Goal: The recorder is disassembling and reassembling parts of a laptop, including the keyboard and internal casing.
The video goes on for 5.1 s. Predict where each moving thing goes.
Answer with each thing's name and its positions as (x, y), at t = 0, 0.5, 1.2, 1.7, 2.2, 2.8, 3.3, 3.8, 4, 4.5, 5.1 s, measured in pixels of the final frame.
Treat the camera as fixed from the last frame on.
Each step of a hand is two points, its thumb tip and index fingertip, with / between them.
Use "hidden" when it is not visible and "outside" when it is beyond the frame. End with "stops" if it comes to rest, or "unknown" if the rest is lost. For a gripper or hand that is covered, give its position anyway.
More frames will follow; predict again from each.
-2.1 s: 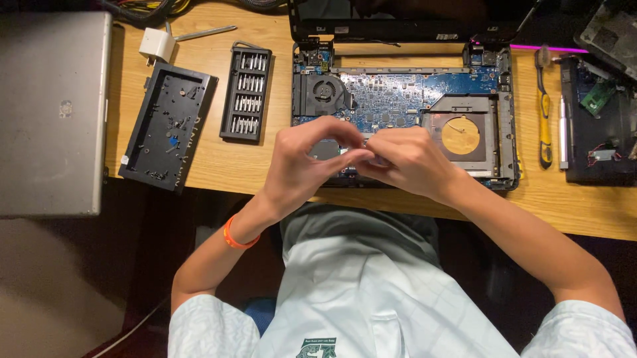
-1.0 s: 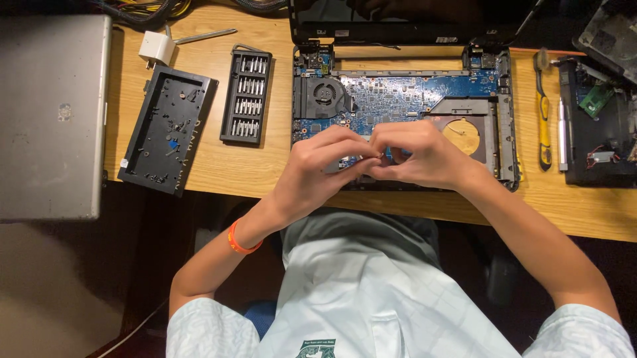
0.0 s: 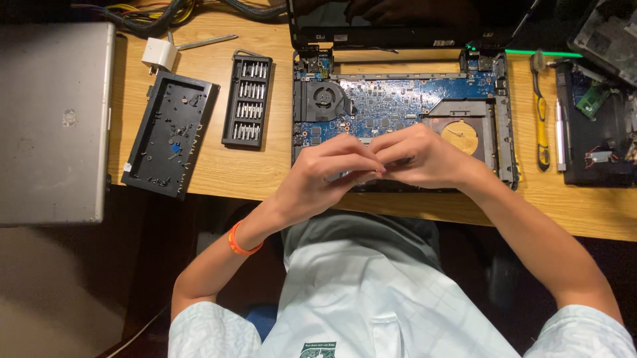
thin red tool: hidden hidden hidden (375, 174) (370, 174) (370, 171) (369, 169) (375, 166) (382, 162) (577, 105) (584, 109)
left hand: (374, 180)/(381, 170) (374, 183)/(375, 166) (368, 176)/(368, 164) (368, 179)/(371, 167) (369, 182)/(366, 173) (369, 179)/(366, 170) (368, 180)/(369, 168) (369, 178)/(372, 166) (371, 179)/(373, 169) (363, 171)/(366, 165) (362, 174)/(368, 165)
right hand: (378, 177)/(369, 167) (363, 181)/(375, 166) (382, 174)/(378, 159) (381, 175)/(371, 166) (377, 177)/(376, 170) (373, 176)/(371, 165) (374, 172)/(370, 163) (380, 168)/(373, 159) (393, 158)/(385, 152) (571, 131)/(575, 114) (545, 136)/(553, 122)

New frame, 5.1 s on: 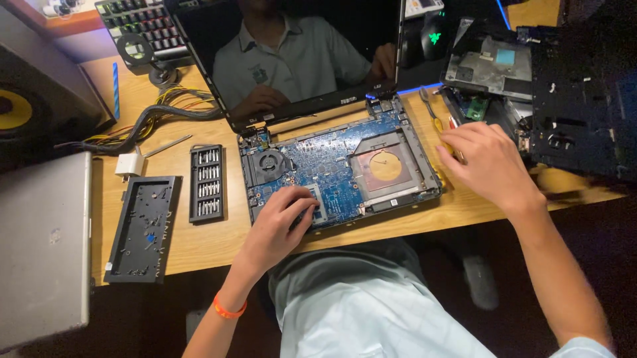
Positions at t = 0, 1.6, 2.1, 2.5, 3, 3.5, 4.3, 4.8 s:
black laptop palmrest casing: (584, 104) hidden (300, 179) (317, 175) (402, 175) (335, 228) (364, 264) (368, 262)
laptop bottom cover with blue sticker: (495, 62) (495, 62) (495, 62) (495, 62) (495, 62) (495, 62) (475, 50) (494, 62)
left hand: (311, 214)/(313, 205) (316, 213)/(317, 186) (409, 290)/(402, 236) (369, 273)/(368, 233) (317, 257)/(341, 219) (246, 268)/(285, 238) (275, 292)/(308, 272) (283, 290)/(314, 269)

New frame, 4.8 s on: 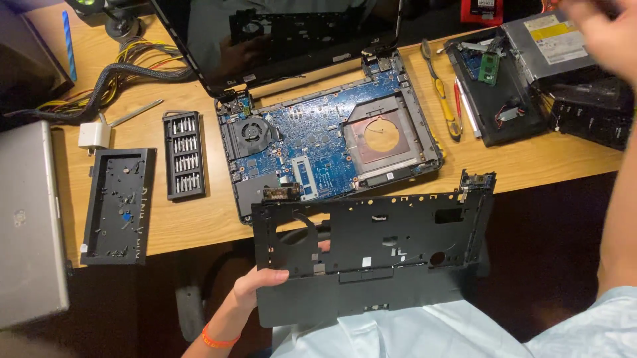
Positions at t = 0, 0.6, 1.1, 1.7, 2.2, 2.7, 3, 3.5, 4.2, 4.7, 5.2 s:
black laptop palmrest casing: (368, 253) (365, 260) (358, 261) (348, 229) (374, 222) (371, 223) (368, 219) (379, 215) (330, 151) stops
black laptop keyboard: hidden (620, 25) (624, 24) (631, 22) (572, 44) stops
laptop bottom cover with blue sticker: (522, 18) (544, 34) (523, 33) stops
left hand: (278, 278)/(310, 254) (277, 281)/(308, 255) (275, 281)/(309, 255) (279, 296)/(293, 261) (302, 296)/(323, 265) (320, 297)/(344, 272) (315, 289)/(343, 268) (290, 284)/(305, 261) (246, 169)/(203, 140) (253, 169)/(215, 139) (262, 175)/(228, 142)
right hand: (571, 24)/(566, 16) (618, 44)/(626, 14) unknown

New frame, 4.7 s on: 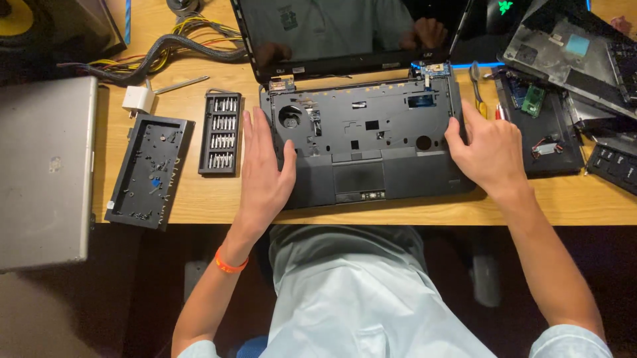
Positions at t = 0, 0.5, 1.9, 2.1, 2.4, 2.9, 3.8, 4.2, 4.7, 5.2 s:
black laptop keyboard: (626, 72) (626, 72) (626, 72) outside outside (605, 69) (387, 128) (356, 102) (364, 102) (374, 114)
left hand: (289, 145)/(259, 110) (296, 152)/(271, 115) (304, 158)/(297, 121) (304, 159)/(297, 122) (298, 162)/(291, 126) (298, 160)/(291, 125) (292, 151)/(286, 119) (305, 158)/(287, 117) (326, 190)/(324, 127) (299, 163)/(307, 140)
right hand: (451, 122)/(456, 110) (444, 126)/(452, 102) (567, 75)/(582, 54) (613, 83)/outside (636, 81)/outside unknown

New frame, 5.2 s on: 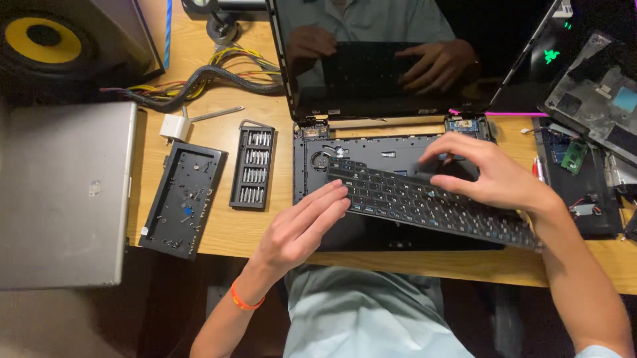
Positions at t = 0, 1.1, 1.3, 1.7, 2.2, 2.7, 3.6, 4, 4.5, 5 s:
black laptop keyboard: (430, 206) (423, 163) (424, 151) (390, 166) (396, 166) (392, 164) (389, 154) (394, 152) (392, 156) (389, 158)
left hand: (330, 212)/(342, 193) (411, 210)/(416, 164) (379, 181)/(394, 151) (360, 162)/(385, 119) (372, 163)/(376, 130) (338, 199)/(336, 125) (307, 152)/(308, 116) (307, 150)/(308, 113) (309, 149)/(310, 113) (317, 157)/(310, 120)
right hand: (433, 184)/(424, 161) (443, 136)/(438, 122) (470, 136)/(456, 119) (485, 145)/(466, 141) (478, 143)/(467, 129) (473, 141)/(461, 129) (469, 132)/(465, 105) (473, 127)/(470, 101) (470, 131)/(464, 110) (458, 136)/(457, 112)

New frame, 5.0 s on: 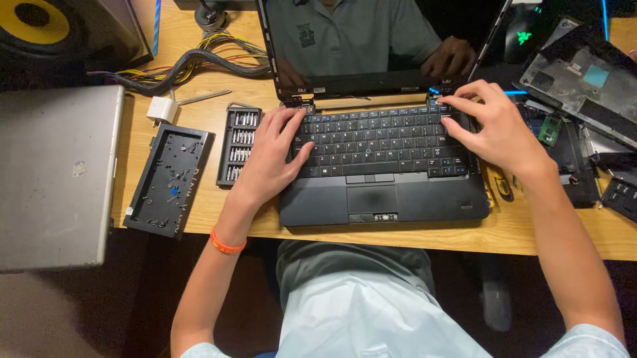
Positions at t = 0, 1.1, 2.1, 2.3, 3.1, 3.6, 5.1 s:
left hand: (311, 146)/(303, 109) (316, 151)/(305, 103) (327, 173)/(337, 133) (328, 178)/(339, 151) (324, 169)/(327, 127) (314, 148)/(306, 109) (317, 156)/(310, 124)
right hand: (445, 124)/(443, 102) (454, 110)/(457, 94) (442, 127)/(447, 105) (439, 131)/(442, 107) (442, 126)/(447, 108) (445, 118)/(449, 100) (440, 128)/(437, 112)

